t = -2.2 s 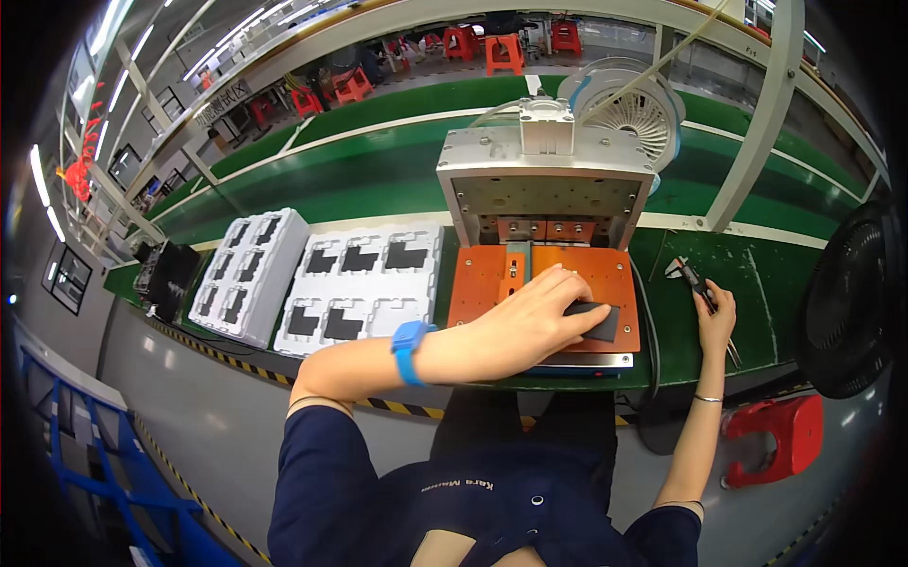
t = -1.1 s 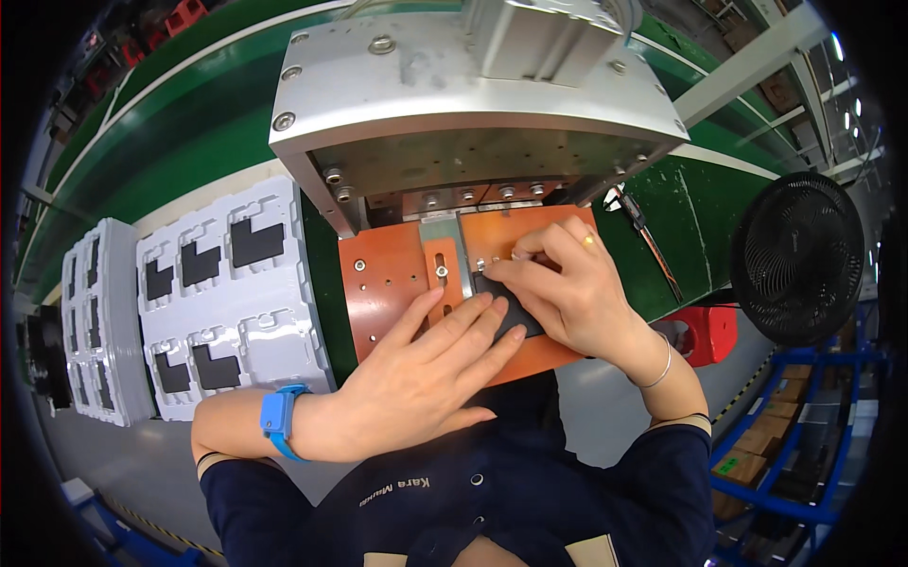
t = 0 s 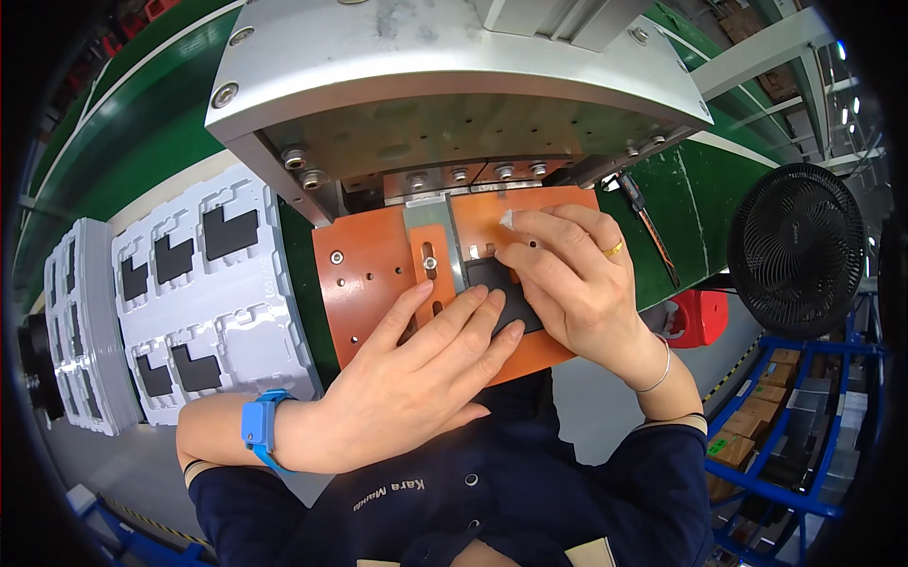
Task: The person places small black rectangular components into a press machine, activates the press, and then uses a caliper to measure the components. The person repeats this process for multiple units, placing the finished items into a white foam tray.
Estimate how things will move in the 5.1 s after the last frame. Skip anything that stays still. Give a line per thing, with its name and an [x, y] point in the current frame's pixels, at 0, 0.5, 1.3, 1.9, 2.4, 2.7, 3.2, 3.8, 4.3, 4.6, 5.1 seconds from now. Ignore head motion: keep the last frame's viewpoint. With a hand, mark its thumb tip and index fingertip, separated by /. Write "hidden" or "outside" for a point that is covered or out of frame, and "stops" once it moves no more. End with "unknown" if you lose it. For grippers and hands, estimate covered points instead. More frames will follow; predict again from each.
black L-shaped component: [504, 296] [503, 298] [504, 302] [492, 278] [487, 246] [487, 250] [490, 255] [486, 244] [487, 241] stops
left hand: [473, 415]/[510, 333] [473, 415]/[510, 334] [472, 415]/[501, 339] [482, 426]/[494, 316] [485, 407]/[486, 282] [487, 413]/[484, 290] [488, 408]/[483, 290] [484, 388]/[485, 283] [478, 366]/[485, 273] [471, 358]/[482, 268] [475, 354]/[478, 271]
right hand: [527, 270]/[511, 250] [521, 271]/[489, 249] [519, 271]/[479, 258] [527, 312]/[521, 269] [522, 280]/[517, 244] [521, 288]/[518, 252] [520, 288]/[522, 253] [521, 283]/[526, 249] [521, 274]/[529, 242] [516, 273]/[529, 241] [514, 273]/[530, 241]

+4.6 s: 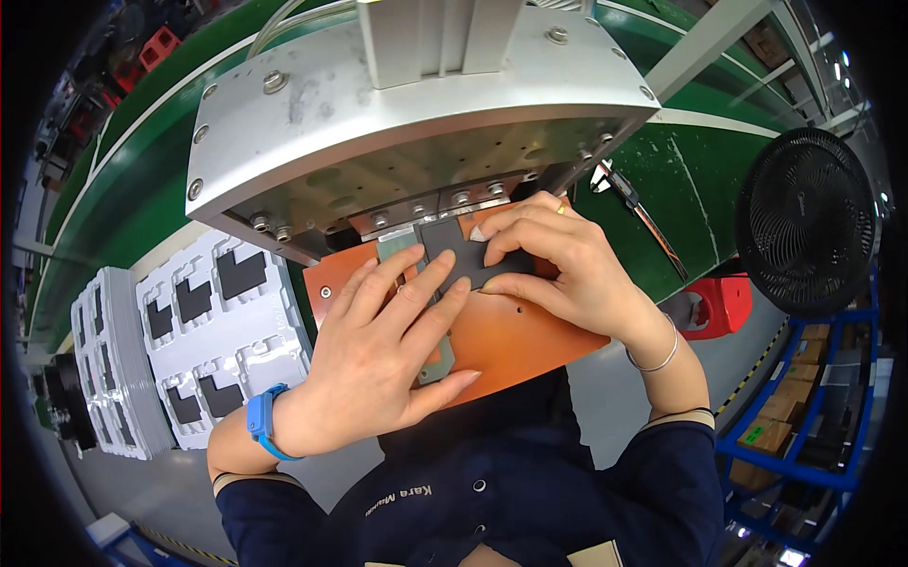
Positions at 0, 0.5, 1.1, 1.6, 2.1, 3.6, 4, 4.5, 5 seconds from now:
black L-shaped component: [464, 257] [458, 257] [481, 251] [444, 361] [410, 273] [404, 291] stops
digital caliper: [636, 207] [636, 207] [636, 207] [636, 207] [645, 205] [582, 297] [581, 312] [578, 312] [587, 299]
left hand: [462, 373]/[460, 288] [464, 369]/[458, 292] [435, 347]/[444, 281] [479, 421]/[500, 355] [457, 313]/[456, 287] [457, 335]/[456, 316] stops
right hand: [496, 289]/[503, 258] [494, 290]/[503, 258] [510, 286]/[522, 255] [590, 288]/[596, 249] [644, 216]/[649, 199] [575, 314]/[602, 264] [576, 329]/[601, 281] [572, 329]/[595, 282] [578, 320]/[606, 268]

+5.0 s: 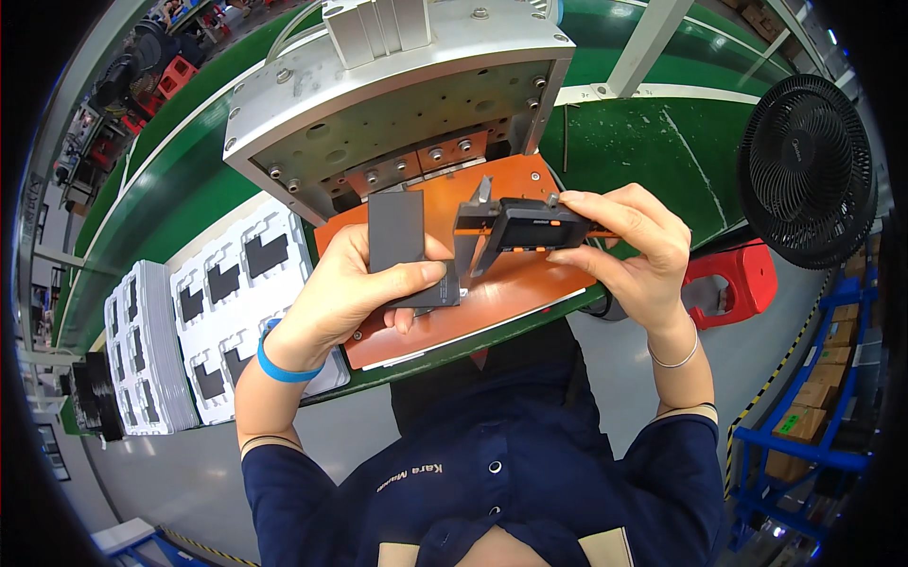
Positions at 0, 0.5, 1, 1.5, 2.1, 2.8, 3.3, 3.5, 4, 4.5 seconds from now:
black L-shaped component: [406, 254] [406, 257] [423, 248] [302, 334] [306, 328] [306, 328] [298, 332] [222, 278] [148, 388] [148, 405]
digital caliper: [552, 227] [547, 231] [593, 209] [642, 160] [632, 159] stops
white six-pocket tray: [241, 319] [241, 319] [241, 319] [241, 319] [241, 319] [252, 297] [221, 295] [163, 287] [134, 339] [128, 352]
left hand: [437, 268]/[442, 258] [437, 271]/[442, 259] [428, 278]/[437, 267] [282, 364]/[270, 325] [227, 356]/[204, 347] [184, 316]/[187, 334] [139, 309]/[145, 305] [113, 342]/[120, 331] [126, 409]/[130, 410] [152, 378]/[139, 376]
right hand: [553, 254]/[562, 193] [551, 255]/[556, 197] [591, 239]/[606, 179] [640, 172]/[647, 156] [626, 167]/[636, 149] [620, 170]/[630, 151] [622, 169]/[629, 151] [623, 169]/[630, 152] [624, 169]/[630, 152] [638, 161]/[647, 145]

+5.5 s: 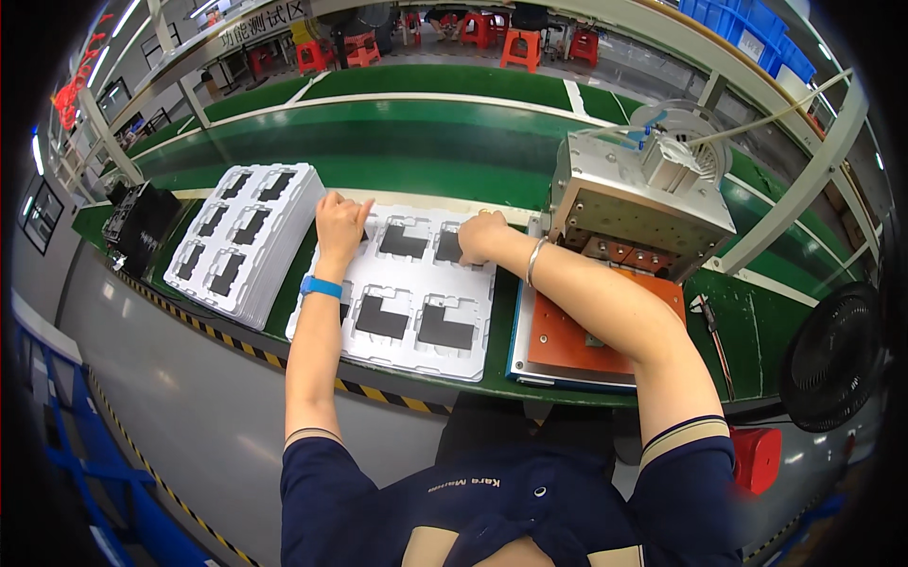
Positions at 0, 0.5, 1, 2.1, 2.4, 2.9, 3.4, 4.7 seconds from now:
black L-shaped component: [451, 248] [464, 257] [645, 324] [622, 333] [622, 332] [618, 333] [608, 335] [620, 327]
left hand: [372, 204]/[359, 219] [412, 226]/[396, 238] [459, 253]/[445, 254] [580, 398]/[610, 344] [576, 397]/[611, 343] [570, 400]/[610, 346] [567, 401]/[600, 349] [585, 406]/[613, 349]
right hand: [473, 262]/[472, 247] [492, 267]/[487, 251] [657, 332]/[654, 319] [628, 356]/[632, 321] [627, 356]/[633, 322] [630, 355]/[633, 325] [630, 356]/[629, 330] [628, 317]/[620, 294]

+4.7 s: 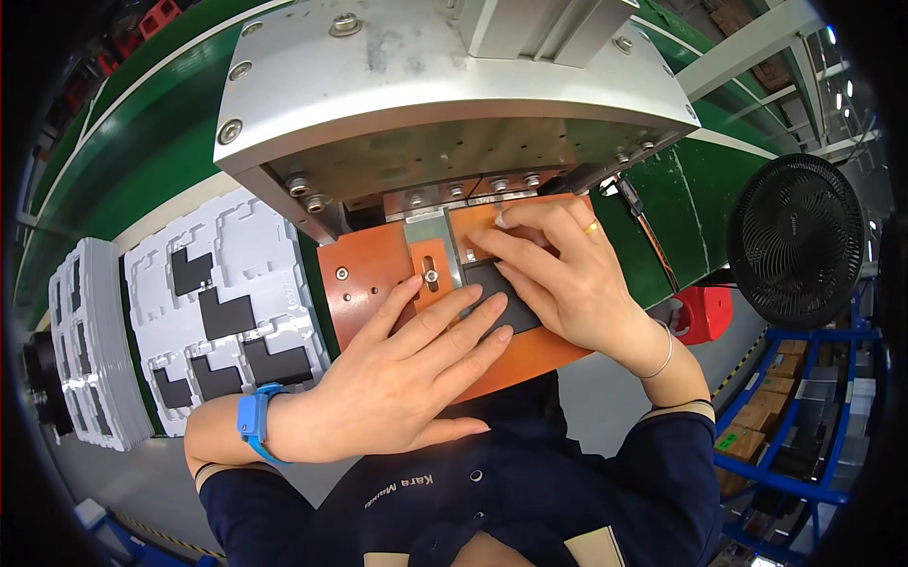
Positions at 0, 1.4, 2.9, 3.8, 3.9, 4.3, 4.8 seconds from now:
black L-shaped component: [501, 299] [504, 300] [484, 255] [487, 257] [487, 258] [494, 264] [502, 274]
left hand: [481, 426]/[499, 338] [478, 433]/[498, 337] [467, 418]/[471, 294] [475, 418]/[474, 304] [477, 418]/[478, 306] [480, 418]/[481, 309] [479, 422]/[476, 315]
right hand: [512, 272]/[489, 246] [530, 272]/[508, 253] [522, 288]/[516, 254] [521, 293]/[526, 262] [521, 293]/[527, 263] [522, 298]/[531, 267] [522, 301]/[534, 273]

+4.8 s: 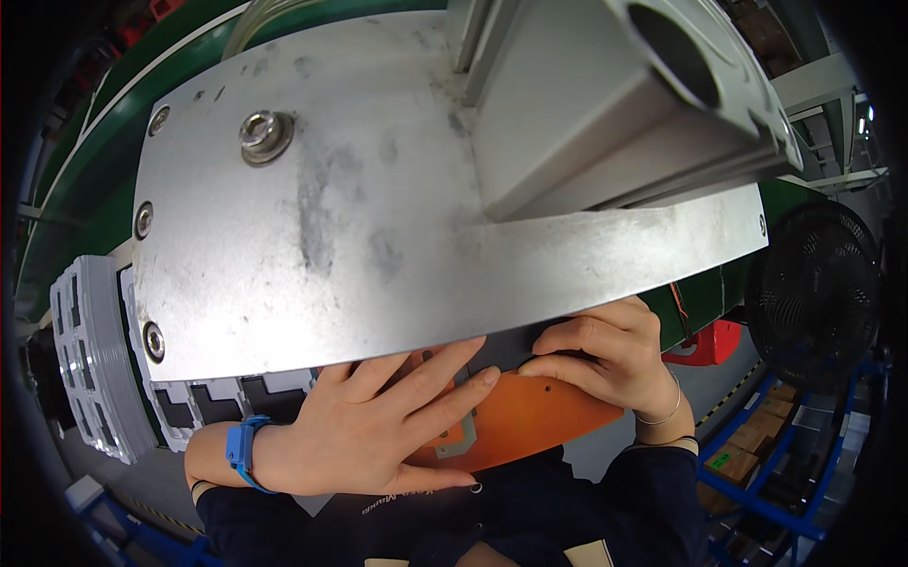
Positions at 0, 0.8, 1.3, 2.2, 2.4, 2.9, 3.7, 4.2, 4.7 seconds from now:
digital caliper: [677, 298] [677, 298] [677, 298] [677, 298] [677, 298] [677, 298] [658, 346] [596, 379] [594, 379]
black L-shaped component: [508, 344] [497, 336] [494, 327] [509, 341] [550, 379] [447, 392] [431, 382] stops
left hand: [471, 487]/[476, 386] [474, 479]/[479, 378] [473, 465]/[479, 370] [452, 434]/[469, 367] [422, 412]/[432, 357] [483, 430]/[479, 374] [470, 403]/[467, 376] [465, 406]/[464, 373] [463, 405]/[459, 371]
right hand: [526, 376]/[542, 349] [525, 373]/[549, 350] [524, 365]/[550, 347] [529, 363]/[551, 331] [564, 387]/[587, 371] [669, 265]/[685, 233] [645, 361]/[685, 318] [587, 392]/[629, 359] [587, 390]/[628, 358]

